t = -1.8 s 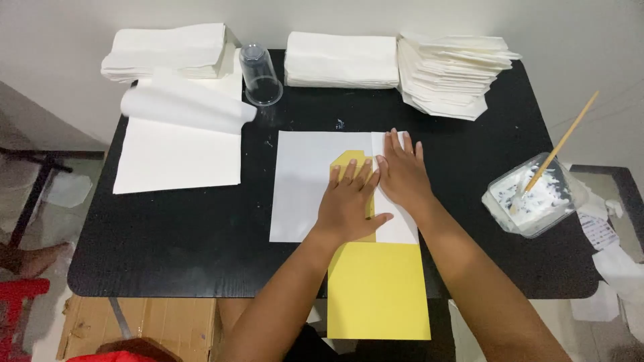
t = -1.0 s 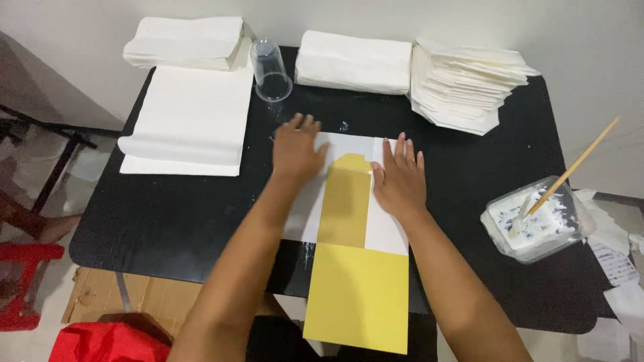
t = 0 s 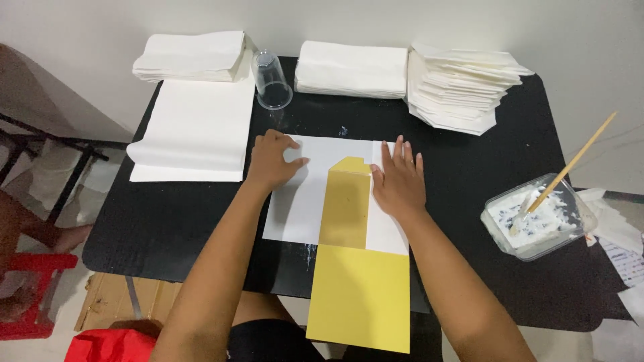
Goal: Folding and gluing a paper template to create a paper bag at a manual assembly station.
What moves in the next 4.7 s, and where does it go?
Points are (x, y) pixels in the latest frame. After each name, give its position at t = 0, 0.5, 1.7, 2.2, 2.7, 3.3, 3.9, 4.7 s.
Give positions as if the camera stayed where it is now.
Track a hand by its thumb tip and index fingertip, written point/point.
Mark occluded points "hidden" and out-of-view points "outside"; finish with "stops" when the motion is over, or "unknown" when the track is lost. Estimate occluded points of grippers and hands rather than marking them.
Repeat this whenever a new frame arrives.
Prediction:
white paper sheet: (322, 191) (322, 190) (346, 194) (364, 196) (370, 196) (365, 192) stops
left hand: (303, 160)/(297, 149) (313, 160)/(291, 134) (333, 165)/(323, 160) (379, 166)/(358, 142) (382, 179)/(366, 153) (380, 228)/(373, 187) (381, 221)/(370, 182) (379, 222)/(365, 186)
right hand: (376, 163)/(385, 144) (375, 163)/(385, 144) (376, 163)/(386, 144) (377, 163)/(386, 143) (378, 162)/(386, 143) (380, 159)/(388, 141) (375, 161)/(385, 142) (353, 166)/(366, 148)

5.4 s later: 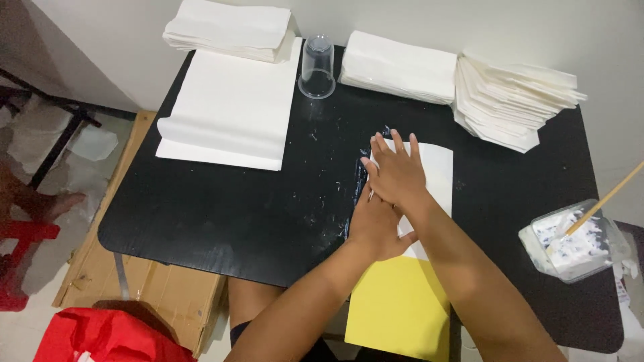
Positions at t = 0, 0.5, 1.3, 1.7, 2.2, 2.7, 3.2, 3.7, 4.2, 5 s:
white paper sheet: (408, 199) (408, 198) (409, 201) (413, 201) stops
left hand: (420, 232)/(405, 197) (428, 229)/(406, 193) (425, 238)/(413, 192) (428, 235)/(420, 190) (432, 240)/(421, 198) (432, 239)/(422, 196) (427, 237)/(419, 192) (410, 224)/(420, 198) (442, 231)/(443, 208) (466, 217)/(464, 190)
right hand: (362, 159)/(371, 144) (360, 164)/(371, 149) (450, 227)/(444, 209) (450, 318)/(427, 313) (421, 282)/(414, 281) (442, 316)/(434, 309) (472, 342)/(466, 343) (439, 270)/(441, 248) (430, 271)/(425, 255) (445, 268)/(434, 251)

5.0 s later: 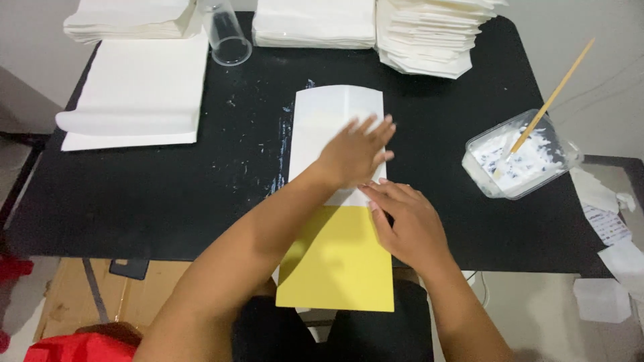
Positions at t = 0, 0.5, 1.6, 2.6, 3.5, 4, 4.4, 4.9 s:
white paper sheet: (338, 146) (336, 147) (328, 148) (329, 149) (350, 152) (387, 172) stops
yellow cardboard template: (337, 247) (337, 247) (337, 247) (337, 247) (359, 256) (389, 280) (394, 276) (388, 275)
left hand: (394, 153)/(394, 128) (337, 200)/(332, 165) (333, 201)/(338, 178) (325, 192)/(321, 154) (351, 290)/(368, 277) (392, 310)/(404, 299) (385, 300)/(380, 261) (380, 220)/(381, 188)
right hand: (373, 207)/(363, 194) (371, 195)/(361, 187) (317, 152)/(306, 129) (318, 107)/(322, 87) (355, 131)/(350, 114) (384, 156)/(382, 131) (389, 157)/(390, 123) (389, 150)/(396, 121)

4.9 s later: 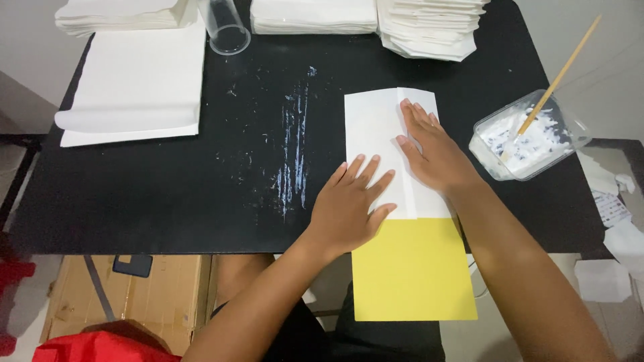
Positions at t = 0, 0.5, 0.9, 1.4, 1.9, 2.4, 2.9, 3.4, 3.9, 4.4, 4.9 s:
white paper sheet: (399, 154) (399, 155) (397, 155) (397, 157) (395, 156) (396, 156) (392, 152) (346, 159) (353, 157) (354, 156) (381, 155)
yellow cardboard template: (411, 259) (413, 263) (404, 263) (369, 259) (369, 259) (369, 259) (369, 259) (398, 246) (400, 238) stops
wooden glue brush: (553, 85) (553, 85) (553, 85) (553, 85) (553, 85) (553, 85) (553, 85) (553, 85) (558, 84) (632, 72) outside
left hand: (393, 207)/(391, 175) (398, 204)/(393, 163) (414, 189)/(403, 149) (410, 189)/(395, 157) (413, 181)/(403, 143) (386, 184)/(366, 159) (426, 295)/(422, 274) (432, 201)/(405, 151) (426, 196)/(397, 154) (423, 195)/(397, 156) (424, 195)/(402, 153)
right hand: (399, 136)/(404, 107) (395, 146)/(404, 108) (408, 135)/(406, 107) (340, 127)/(340, 112) (382, 93)/(386, 82) (401, 128)/(418, 118) (350, 112)/(364, 134) (362, 107)/(349, 111) (539, 83)/(565, 96) (635, 58)/(627, 64) (630, 104)/(627, 109)

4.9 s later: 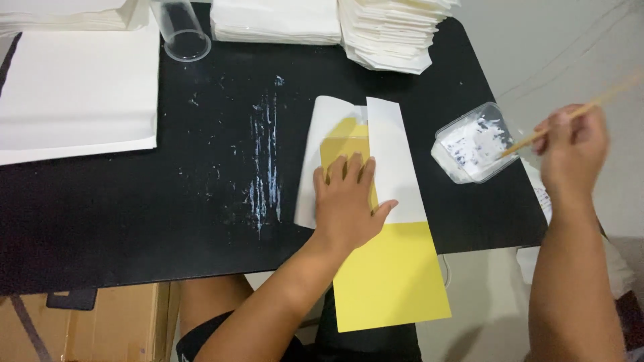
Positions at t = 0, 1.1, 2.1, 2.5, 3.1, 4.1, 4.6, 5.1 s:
white paper sheet: (352, 163) (327, 168) (324, 161) (320, 164) (313, 164) stops
yellow cardboard template: (382, 241) (366, 250) (358, 260) (342, 266) (333, 266) (337, 255) stops
wooden glue brush: (574, 114) (431, 111) (269, 102) (276, 102) (279, 97) (277, 93) (284, 79) (274, 68)
left hand: (395, 200)/(372, 160) (393, 197)/(362, 155) (380, 209)/(366, 178) (381, 201)/(363, 156) (381, 210)/(367, 173) (386, 197)/(363, 158) (386, 198)/(362, 156) (380, 196)/(364, 168)
right hand: (559, 113)/(558, 118) (462, 91)/(462, 87) (273, 118)/(281, 120) (279, 114)/(286, 118) (277, 114)/(285, 116) (283, 116)/(283, 115) (295, 74)/(297, 76) (274, 74)/(283, 81)

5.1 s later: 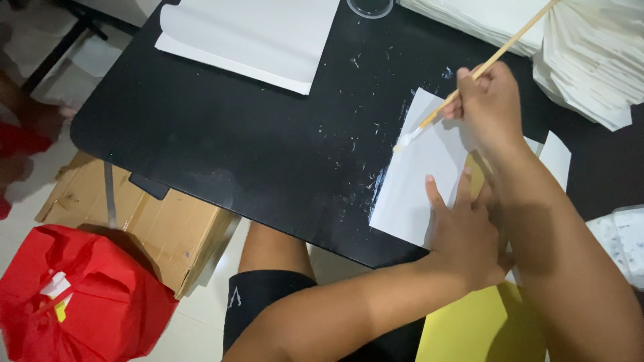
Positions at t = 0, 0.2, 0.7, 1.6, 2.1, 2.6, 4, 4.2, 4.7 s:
wooden glue brush: (485, 66) (495, 70) (493, 71) (559, 48) outside outside (495, 73) (505, 52) (506, 45)
left hand: (522, 253)/(505, 210) (523, 256)/(509, 207) (521, 255)/(506, 214) (519, 258)/(508, 208) (521, 255)/(506, 196) (522, 258)/(507, 197) (514, 247)/(504, 200) (517, 254)/(504, 211) (519, 253)/(506, 201)
right hand: (463, 69)/(466, 79) (481, 61)/(485, 70) (488, 58)/(492, 68) (540, 42)/(551, 45) outside outside (462, 80)/(466, 84) (489, 46)/(490, 52) (496, 37)/(500, 42)

